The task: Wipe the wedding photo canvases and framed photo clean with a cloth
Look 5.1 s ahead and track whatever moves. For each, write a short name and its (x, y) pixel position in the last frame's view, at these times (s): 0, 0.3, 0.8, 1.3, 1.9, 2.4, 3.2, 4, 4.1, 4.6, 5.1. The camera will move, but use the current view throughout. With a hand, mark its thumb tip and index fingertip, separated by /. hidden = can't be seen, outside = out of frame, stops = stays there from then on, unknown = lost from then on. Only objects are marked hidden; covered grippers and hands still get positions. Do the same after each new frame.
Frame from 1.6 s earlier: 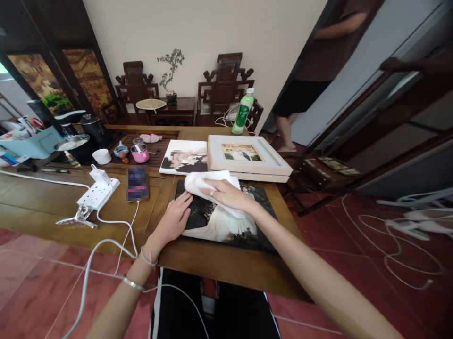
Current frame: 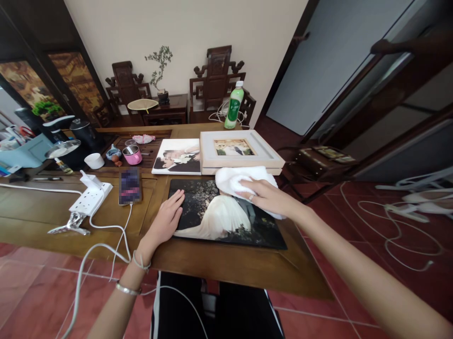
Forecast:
white cloth: (248, 186) (248, 187) (266, 246) (242, 192) (250, 242) (228, 197) (228, 247) (215, 191) (216, 199) (233, 235) (208, 207)
right hand: (240, 195)/(235, 194) (241, 203)/(234, 200) (273, 284)/(266, 292) (235, 200)/(226, 196) (256, 274)/(243, 281) (222, 207)/(211, 207) (241, 286)/(219, 291) (205, 207)/(193, 202) (208, 220)/(195, 216) (241, 263)/(230, 265) (202, 233)/(189, 231)

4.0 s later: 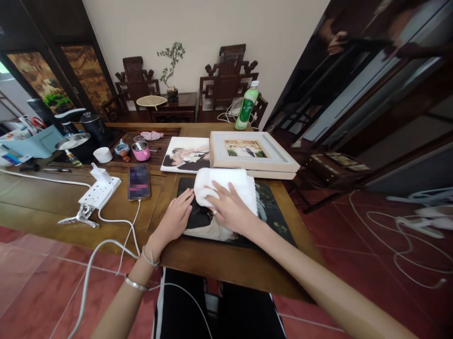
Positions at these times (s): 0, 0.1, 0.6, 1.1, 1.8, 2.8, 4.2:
white cloth: (226, 191) (228, 200) (247, 237) (220, 207) (219, 188) (268, 189) (268, 212)
left hand: (192, 207)/(199, 194) (192, 207)/(199, 194) (191, 207)/(199, 195) (186, 202)/(192, 186) (192, 207)/(198, 196) stops
right hand: (215, 207)/(203, 201) (219, 220)/(205, 215) (254, 266)/(242, 267) (213, 233)/(199, 229) (208, 190)/(202, 188) (257, 204)/(251, 203) (268, 238)/(260, 242)

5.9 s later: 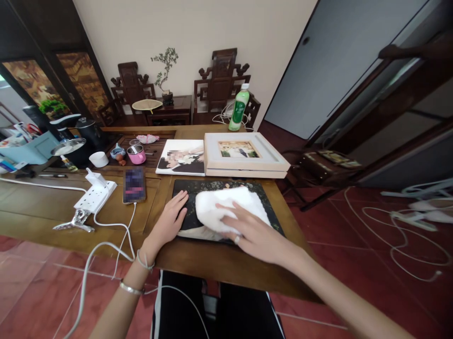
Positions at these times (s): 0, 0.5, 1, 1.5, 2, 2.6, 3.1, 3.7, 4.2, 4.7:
white cloth: (231, 209) (226, 197) (229, 244) (221, 199) (229, 223) (204, 188) (256, 191) (264, 239) (257, 211) (252, 189)
right hand: (231, 230)/(217, 228) (216, 217)/(203, 213) (235, 276)/(217, 274) (207, 215)/(197, 209) (232, 248)/(220, 241) (191, 186)/(188, 184) (248, 193)/(247, 196) (278, 268)/(268, 256) unknown

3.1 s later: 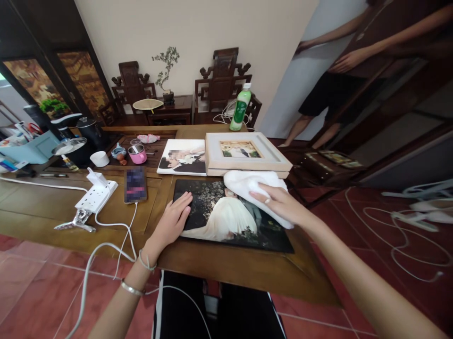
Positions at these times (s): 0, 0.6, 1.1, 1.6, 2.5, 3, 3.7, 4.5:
white cloth: (258, 191) (266, 240) (259, 211) (254, 189) (256, 204) (253, 211) (231, 189) (232, 238)
right hand: (250, 193)/(248, 196) (281, 269)/(270, 257) unknown

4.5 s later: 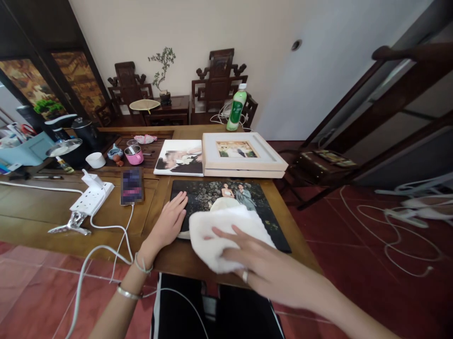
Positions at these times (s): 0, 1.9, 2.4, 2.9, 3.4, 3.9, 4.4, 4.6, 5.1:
white cloth: (228, 239) (336, 225) (314, 261) (338, 228) (275, 219) (274, 220) (251, 191) (250, 191) (276, 249)
dark wedding photo canvas with white back and stand: (225, 212) (253, 191) (260, 208) (222, 212) stops
left hand: (185, 211)/(191, 198) (179, 211)/(182, 199) (189, 212)/(193, 210) (175, 201)/(178, 205) (182, 212)/(170, 203) (182, 216)/(182, 200) (185, 216)/(184, 199) (183, 213)/(183, 197) (180, 209)/(183, 195)
right hand: (250, 267)/(217, 267) (257, 238)/(258, 216) (314, 224)/(321, 211) (319, 258)/(354, 287) (281, 245)/(265, 253) (281, 245)/(262, 249) (254, 213)/(234, 211) (253, 213)/(235, 212) (281, 282)/(273, 296)

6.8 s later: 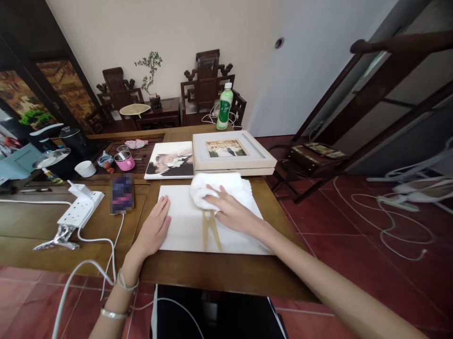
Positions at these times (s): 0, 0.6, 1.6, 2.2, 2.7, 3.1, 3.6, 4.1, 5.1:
white cloth: (223, 193) (219, 243) (200, 224) (188, 230) (198, 194) (185, 187) (245, 193) (255, 225) (274, 261)
right hand: (221, 211)/(200, 204) (245, 275)/(207, 273) (213, 254)/(190, 251) (185, 268)/(172, 265) (196, 208)/(181, 207) (182, 194)/(171, 198) (247, 210)/(230, 203) (273, 261)/(247, 262) (307, 311)/(272, 313)

